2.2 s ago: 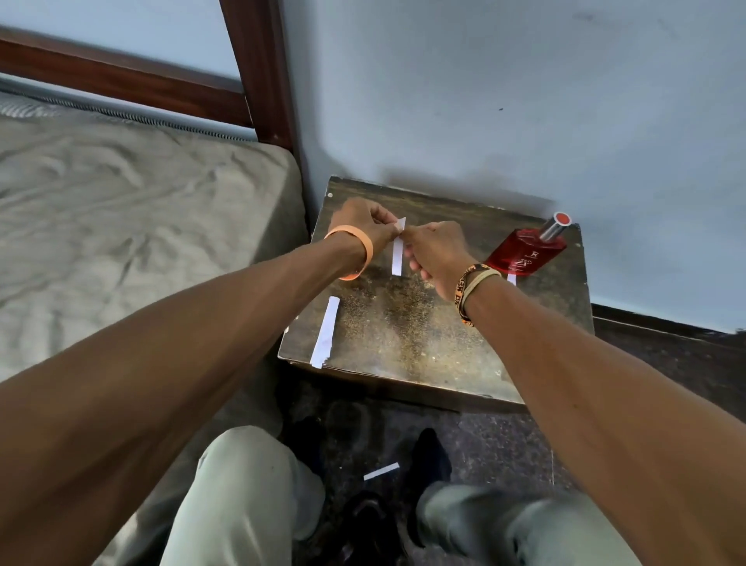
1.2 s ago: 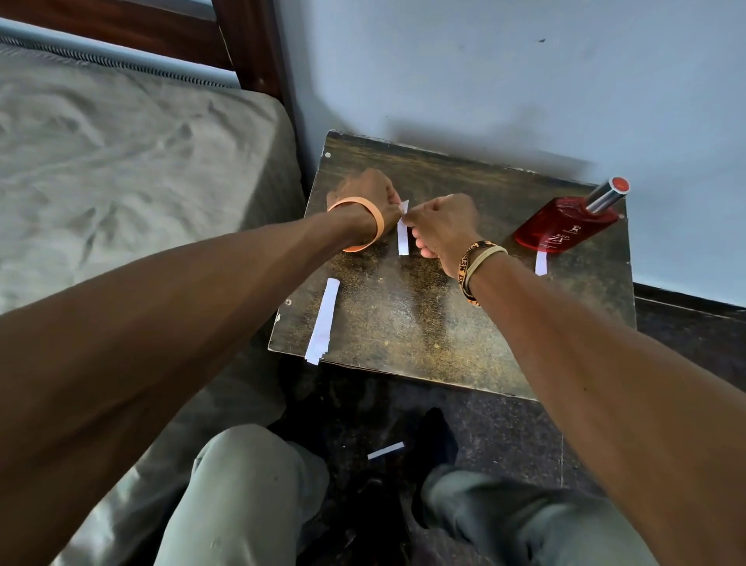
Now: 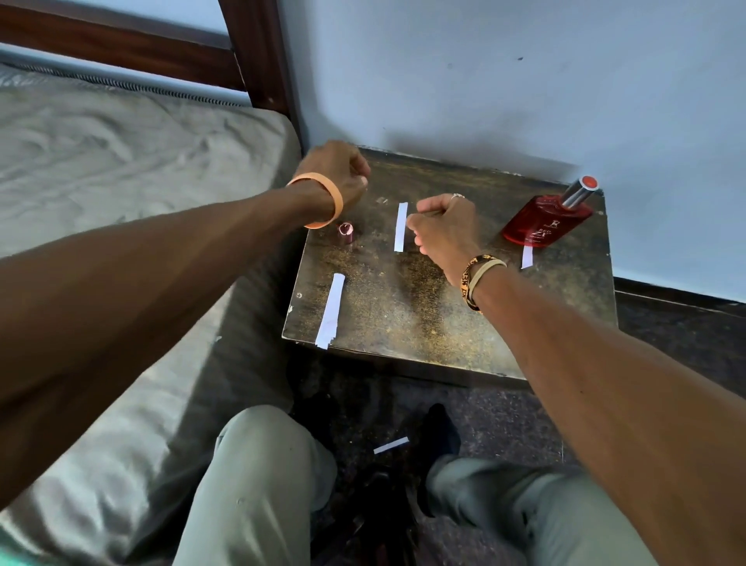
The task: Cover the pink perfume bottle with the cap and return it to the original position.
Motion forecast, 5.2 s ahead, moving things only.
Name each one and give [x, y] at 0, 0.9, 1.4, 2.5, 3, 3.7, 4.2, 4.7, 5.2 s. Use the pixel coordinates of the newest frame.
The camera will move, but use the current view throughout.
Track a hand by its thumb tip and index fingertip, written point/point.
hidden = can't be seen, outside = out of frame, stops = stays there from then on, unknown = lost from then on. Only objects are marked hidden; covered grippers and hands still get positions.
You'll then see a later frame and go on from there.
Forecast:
shiny pink perfume cap: [346, 232] [348, 230] [492, 226] [622, 328] [607, 327] [604, 334] [605, 335] [606, 335] hidden
left hand: [360, 175]/[368, 172] [358, 242]/[351, 225] [489, 251]/[492, 219] [618, 343]/[630, 319] [610, 343]/[623, 324] [614, 349]/[625, 320] [479, 265]/[484, 254] [398, 211]/[388, 198] [408, 215]/[402, 213]
right hand: [406, 222]/[414, 210] [348, 240]/[349, 222] [490, 245]/[491, 216] [617, 350]/[625, 324] [604, 347]/[609, 322] [599, 350]/[602, 322] [602, 310]/[602, 262] [432, 230]/[428, 216] [409, 214]/[410, 206]

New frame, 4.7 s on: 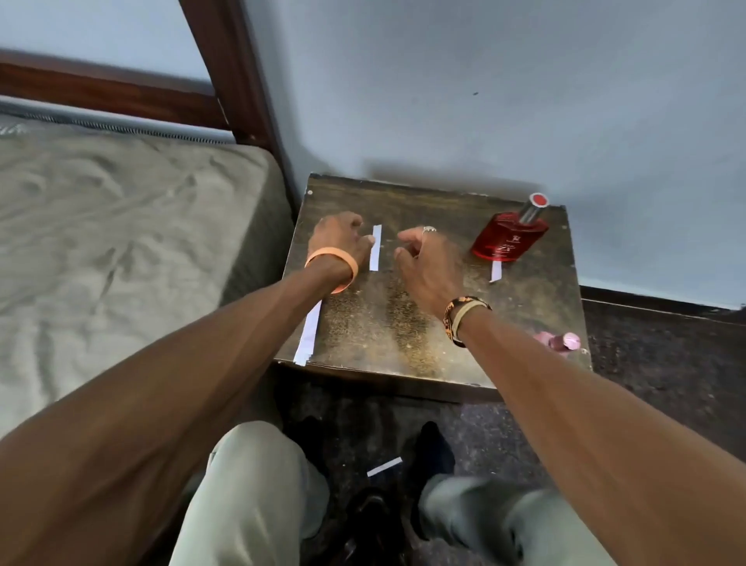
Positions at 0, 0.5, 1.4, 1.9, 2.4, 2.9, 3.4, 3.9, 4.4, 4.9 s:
white paper strip: [375, 247] [376, 248] [388, 258] [397, 286] [378, 262] [379, 279] [374, 262] stops
left hand: [370, 233]/[362, 222] [382, 237]/[376, 234] [360, 262]/[367, 252] [355, 266]/[361, 261] [350, 270]/[353, 266] [358, 271]/[360, 266] [371, 258]/[375, 251] [370, 267]/[377, 259] [363, 252]/[369, 244] [500, 292]/[501, 273]
right hand: [402, 249]/[398, 237] [382, 236]/[383, 228] [400, 252]/[400, 262] [403, 269]/[406, 279] [391, 261]/[393, 265] [392, 258]/[392, 267] [380, 239]/[382, 240] [383, 245]/[386, 231] [397, 229]/[397, 223] [610, 271]/[577, 249]

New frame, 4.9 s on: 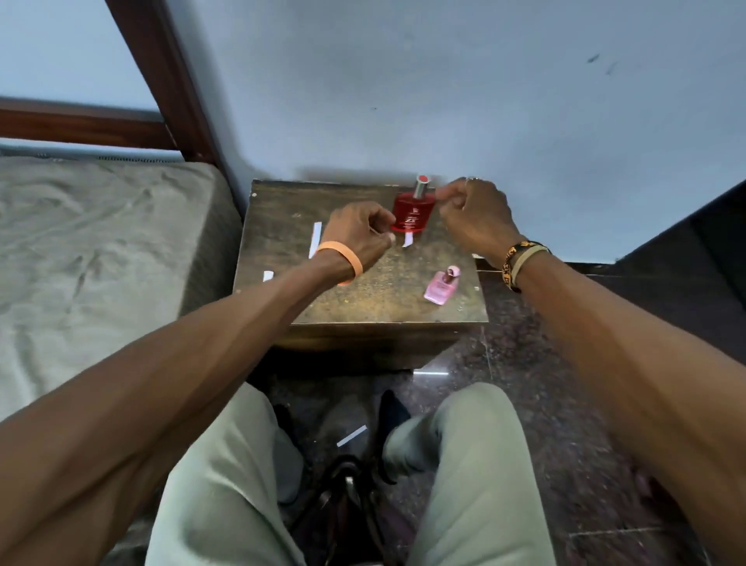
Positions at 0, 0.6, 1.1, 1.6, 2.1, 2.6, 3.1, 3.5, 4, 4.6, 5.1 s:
shiny pink perfume cap: [452, 273] [456, 272] [455, 270] [453, 271] [453, 271] [452, 269] [452, 269] [451, 270] [432, 260] [321, 192] [315, 201]
pink perfume bottle: [439, 289] [442, 286] [440, 294] [439, 286] [437, 295] [439, 294] [435, 296] [435, 296] [419, 282] [324, 217] [321, 224]
left hand: [391, 236]/[392, 224] [459, 280]/[458, 272] [454, 276]/[461, 267] [470, 281]/[461, 265] [459, 274]/[458, 266] [459, 273]/[466, 266] [462, 278]/[462, 268] [454, 276]/[455, 260] [414, 281]/[423, 267] [298, 223]/[312, 201] [300, 226]/[308, 207]
right hand: [453, 210]/[434, 201] [442, 302]/[456, 274] [448, 287]/[445, 279] [447, 290]/[448, 279] [444, 284]/[445, 281] [446, 287]/[447, 284] [442, 288]/[445, 280] [440, 286]/[443, 279] [417, 280]/[420, 271] [326, 216]/[322, 201] [322, 222]/[319, 206]

